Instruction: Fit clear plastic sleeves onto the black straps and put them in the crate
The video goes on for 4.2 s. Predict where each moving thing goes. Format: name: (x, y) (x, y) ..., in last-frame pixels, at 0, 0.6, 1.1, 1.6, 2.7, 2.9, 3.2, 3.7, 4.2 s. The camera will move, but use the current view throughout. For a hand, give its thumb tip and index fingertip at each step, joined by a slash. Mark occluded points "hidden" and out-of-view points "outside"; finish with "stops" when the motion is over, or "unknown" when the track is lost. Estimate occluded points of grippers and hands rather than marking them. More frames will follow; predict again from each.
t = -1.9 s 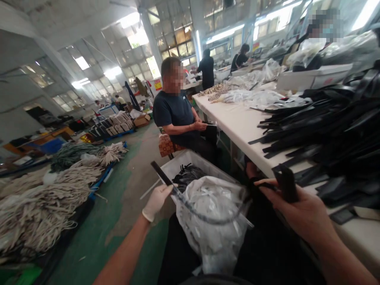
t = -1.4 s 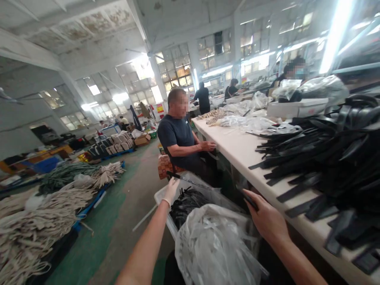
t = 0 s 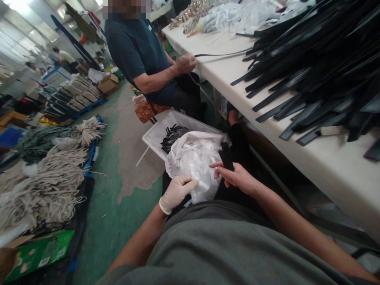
bunch of black straps: (227, 158) (202, 175) (191, 131) (196, 119) (193, 134) (194, 154) (192, 166) (188, 173) (193, 172)
clear plastic sleeve: hidden hidden hidden hidden (174, 172) (143, 161) (168, 168) (170, 168) (171, 176)
left hand: (199, 180)/(198, 188) (170, 145)/(179, 150) (207, 165)/(208, 164) (202, 169)/(199, 171) (165, 163)/(168, 169) (119, 159)/(123, 162) (167, 166)/(169, 168) (180, 170)/(179, 165) (173, 172)/(174, 172)
right hand: (215, 168)/(210, 168) (195, 186)/(208, 193) (185, 145)/(187, 149) (188, 130)/(188, 134) (183, 145)/(186, 148) (185, 168)/(187, 170) (185, 182)/(189, 183) (183, 190)/(187, 188) (187, 181)/(191, 184)

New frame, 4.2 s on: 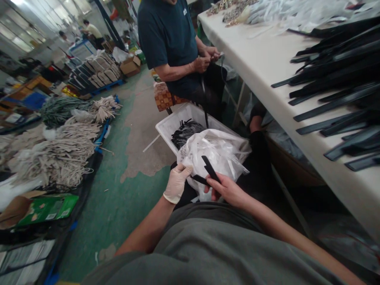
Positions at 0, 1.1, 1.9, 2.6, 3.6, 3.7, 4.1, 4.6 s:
bunch of black straps: (211, 171) (197, 171) (191, 180) (201, 187) (192, 178) (198, 177) (203, 174) (201, 186)
black strap: (201, 180) (186, 169) (171, 176) (185, 185) (183, 177) (187, 178) stops
clear plastic sleeve: (188, 169) (171, 160) (155, 170) (173, 180) (175, 175) (175, 175) (177, 174) (180, 177)
left hand: (192, 166)/(190, 167) (173, 160)/(173, 163) (170, 177)/(172, 178) (179, 182)/(179, 185) (186, 177)/(184, 180) (184, 176)/(182, 180) (189, 177)/(186, 180) unknown
right hand: (205, 179)/(206, 183) (198, 179)/(200, 183) (189, 185)/(195, 192) (200, 189)/(208, 195) (195, 181)/(202, 188) (196, 181)/(203, 189) (198, 178)/(199, 181) (200, 185)/(192, 184)

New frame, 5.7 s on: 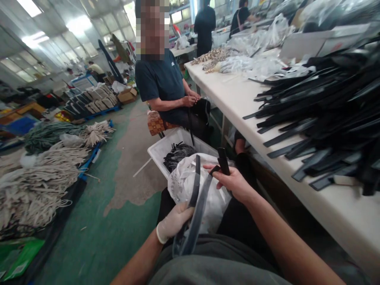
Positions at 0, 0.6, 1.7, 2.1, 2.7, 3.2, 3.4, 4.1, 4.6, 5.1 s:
bunch of black straps: (224, 162) (227, 177) (248, 150) (227, 198) (226, 172) (219, 178) (216, 178) (246, 163) (222, 166) (213, 174)
black strap: (184, 241) (202, 210) hidden hidden hidden hidden hidden hidden hidden hidden
clear plastic sleeve: (184, 241) (199, 216) hidden hidden hidden hidden hidden hidden hidden hidden
clear plastic sleeve: hidden hidden hidden hidden hidden hidden hidden (216, 183) (192, 180) (197, 201)
left hand: (197, 207)/(202, 218) (214, 208)/(214, 220) (183, 179)/(177, 188) (196, 226)/(191, 230) (188, 182)/(192, 185) (170, 213)/(170, 212) (172, 201)/(175, 203) unknown
right hand: (210, 173)/(205, 171) (210, 185)/(206, 185) (234, 157)/(229, 157) (222, 192)/(215, 194) (214, 180)/(206, 179) (210, 187)/(204, 188) (206, 187)/(201, 188) (227, 178)/(228, 183) (208, 172)/(209, 175) (203, 183)/(200, 186)

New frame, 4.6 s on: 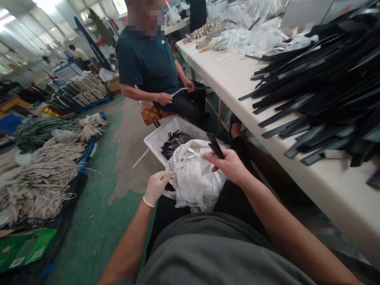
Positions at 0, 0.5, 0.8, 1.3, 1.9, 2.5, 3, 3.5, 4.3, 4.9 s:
bunch of black straps: (216, 148) (208, 157) (202, 171) (199, 181) (194, 182) (204, 175) (206, 176) (213, 173) (193, 187) (184, 191)
black strap: hidden hidden hidden hidden (186, 174) (182, 167) (181, 166) (181, 152) (152, 174) (171, 186)
clear plastic sleeve: (187, 165) (193, 184) (170, 155) (184, 160) (180, 164) (176, 162) (177, 163) (175, 148) (133, 172) (165, 182)
left hand: (173, 174)/(176, 178) (191, 169)/(192, 173) (166, 149)/(168, 153) (183, 156)/(186, 158) (181, 162)/(184, 165) (190, 172)/(193, 174) (202, 181)/(207, 188) (199, 167)/(206, 168) (170, 174)/(172, 169) (177, 188)/(180, 189)
right hand: (202, 155)/(204, 158) (198, 166)/(196, 170) (192, 186)/(193, 195) (190, 193)/(192, 203) (198, 191)/(199, 199) (202, 183)/(207, 196) (203, 184)/(205, 196) (209, 180)/(207, 189) (192, 190)/(198, 200) (185, 195)/(188, 204)

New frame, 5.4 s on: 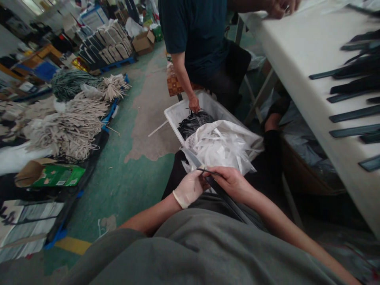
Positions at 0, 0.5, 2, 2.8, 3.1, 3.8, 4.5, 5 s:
bunch of black straps: (208, 172) (204, 168) (248, 179) (270, 131) (247, 144) (342, 124) (294, 148) (235, 179)
black strap: (218, 190) (211, 181) (203, 184) (215, 202) (221, 192) (214, 146) hidden hidden
clear plastic sleeve: (218, 190) (211, 181) (200, 183) (215, 202) (219, 196) (214, 146) hidden hidden
left hand: (202, 165)/(207, 167) (198, 161)/(206, 163) (174, 154)/(184, 155) (221, 179)/(224, 189) (231, 165)/(231, 158) (184, 118)/(188, 123) (196, 157)/(189, 163) (216, 181)/(203, 186)
right hand: (212, 176)/(203, 177) (221, 180)/(210, 180) (227, 186)/(220, 188) (254, 140)/(244, 140) (235, 151)/(230, 153) (294, 131)/(291, 131) (277, 147)/(270, 145) (227, 183)/(226, 192)

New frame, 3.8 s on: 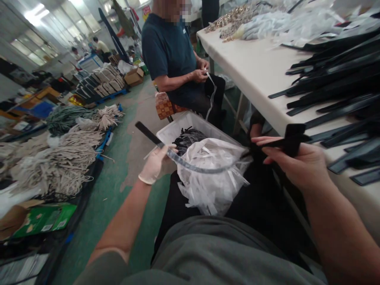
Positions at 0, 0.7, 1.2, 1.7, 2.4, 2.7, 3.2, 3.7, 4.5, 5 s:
bunch of black straps: (292, 140) (272, 159) (228, 197) (219, 187) (222, 159) (230, 149) (226, 148) (247, 132) (244, 128) (246, 137)
clear plastic sleeve: hidden hidden hidden hidden hidden hidden hidden (216, 171) (216, 179) (145, 158)
left hand: (168, 146)/(175, 148) (188, 178)/(183, 186) (212, 201)/(200, 210) (213, 210)/(217, 223) (217, 195)/(217, 200) (203, 191)/(198, 190) (213, 182)/(218, 185) (206, 195)/(209, 193) (204, 222)/(204, 224) (121, 157)/(131, 162)
right hand: (261, 148)/(259, 148) (258, 160)/(252, 158) (222, 203)/(222, 213) (212, 193)/(207, 195) (208, 171)/(207, 162) (214, 162)/(213, 153) (212, 160)/(211, 152) (226, 144)/(228, 137) (225, 140)/(227, 133) (234, 142)/(225, 146)

